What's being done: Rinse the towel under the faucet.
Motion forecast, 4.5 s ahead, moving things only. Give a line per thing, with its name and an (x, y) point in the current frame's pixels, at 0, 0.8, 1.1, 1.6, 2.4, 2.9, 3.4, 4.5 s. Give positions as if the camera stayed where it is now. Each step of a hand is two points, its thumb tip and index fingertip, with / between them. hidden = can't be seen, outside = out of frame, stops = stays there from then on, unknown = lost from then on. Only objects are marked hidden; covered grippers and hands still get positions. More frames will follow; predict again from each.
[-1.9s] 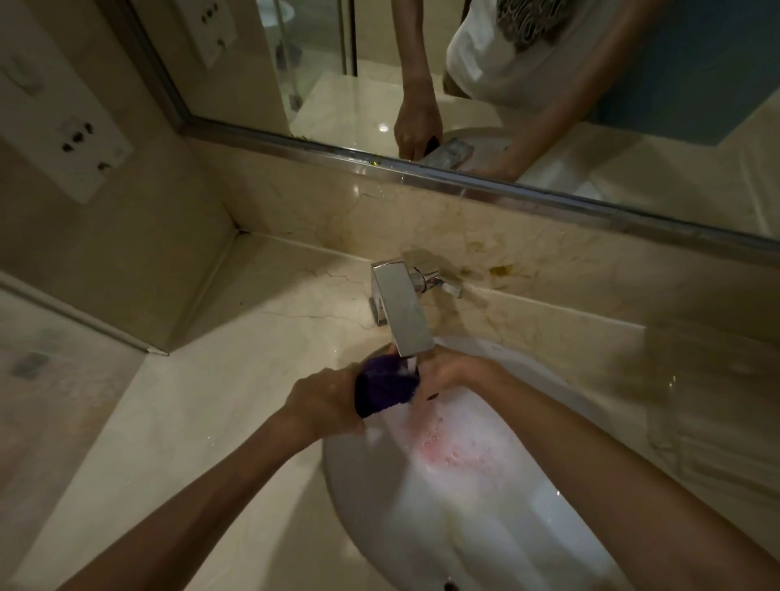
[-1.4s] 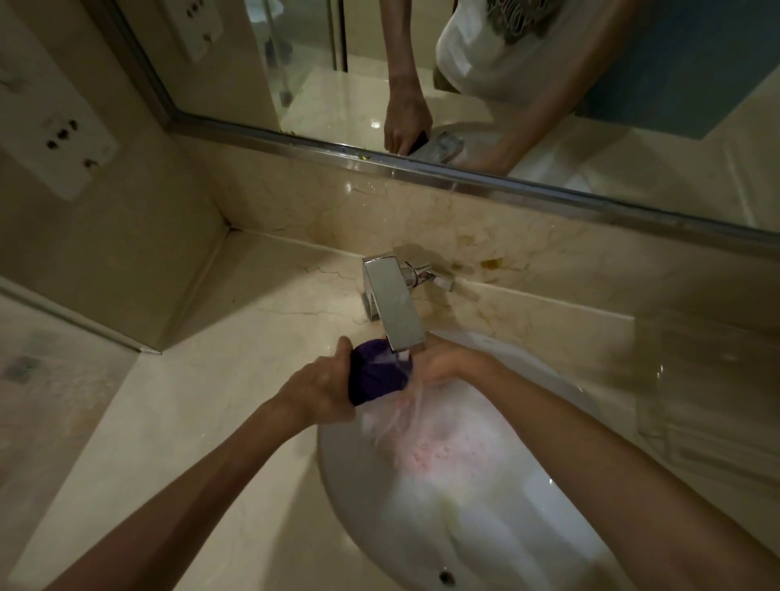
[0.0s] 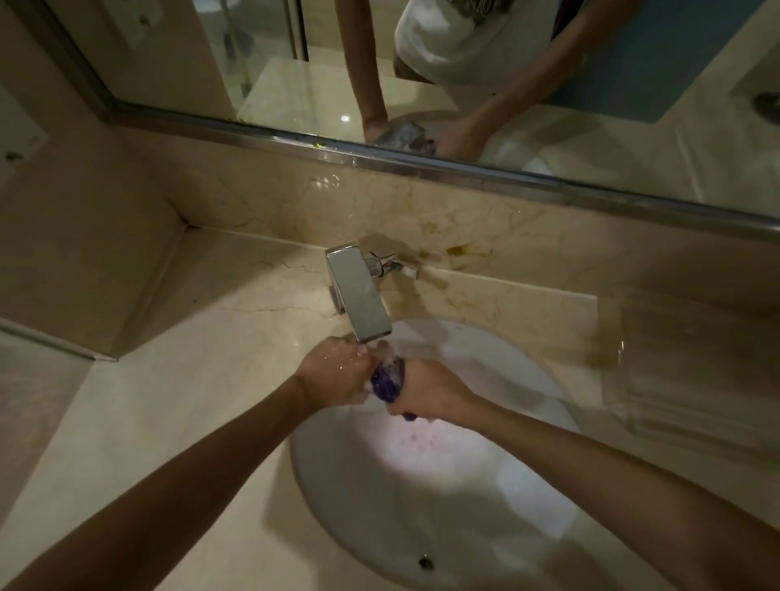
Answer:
purple towel: (389, 380) (347, 397) (340, 383) (373, 362) (421, 400) (400, 433) (399, 450) (442, 453)
left hand: (371, 379)/(383, 352) (358, 427)/(358, 408) (345, 423)/(334, 371) (358, 402)/(361, 355) (403, 378)/(405, 358) (371, 409)/(398, 384) (381, 479)/(385, 477) (455, 534)/(437, 511)
right hand: (389, 409)/(395, 392) (382, 386)/(385, 372) (369, 371)/(375, 365) (393, 374)/(386, 348) (415, 385)/(379, 405) (376, 490)/(393, 469) (413, 445)/(414, 430) (449, 418)/(428, 407)

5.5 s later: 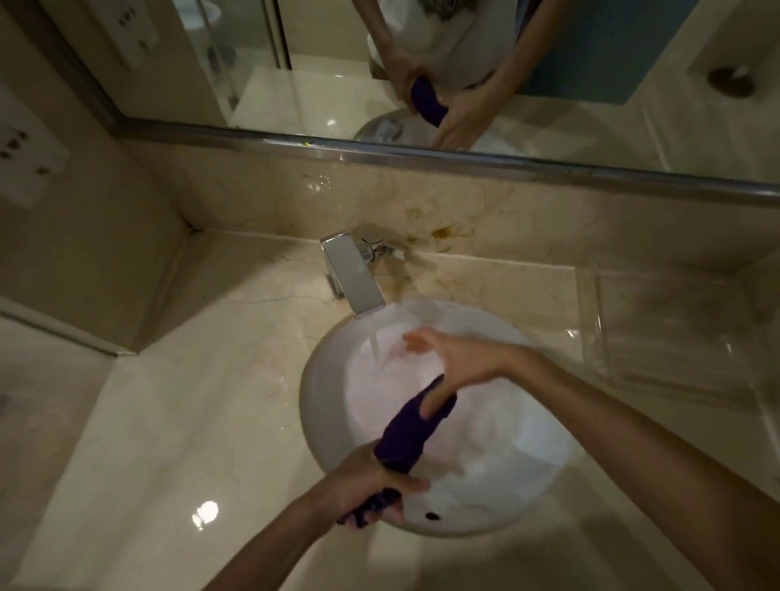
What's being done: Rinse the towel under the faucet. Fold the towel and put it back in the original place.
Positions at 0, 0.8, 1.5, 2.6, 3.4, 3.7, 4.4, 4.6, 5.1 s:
purple towel: (403, 441) (381, 418) (456, 403) (535, 432) (721, 414) (770, 363) (748, 344) (763, 364) outside
left hand: (432, 488)/(403, 489) (406, 449)/(379, 388) (473, 421)/(469, 370) (526, 441)/(501, 402) (669, 377)/(637, 371) (751, 325)/(713, 323) outside/(767, 315) outside (779, 240)/outside
right hand: (419, 413)/(405, 340) (386, 346)/(399, 362) (433, 379)/(487, 395) (589, 418)/(611, 430) outside outside outside outside outside

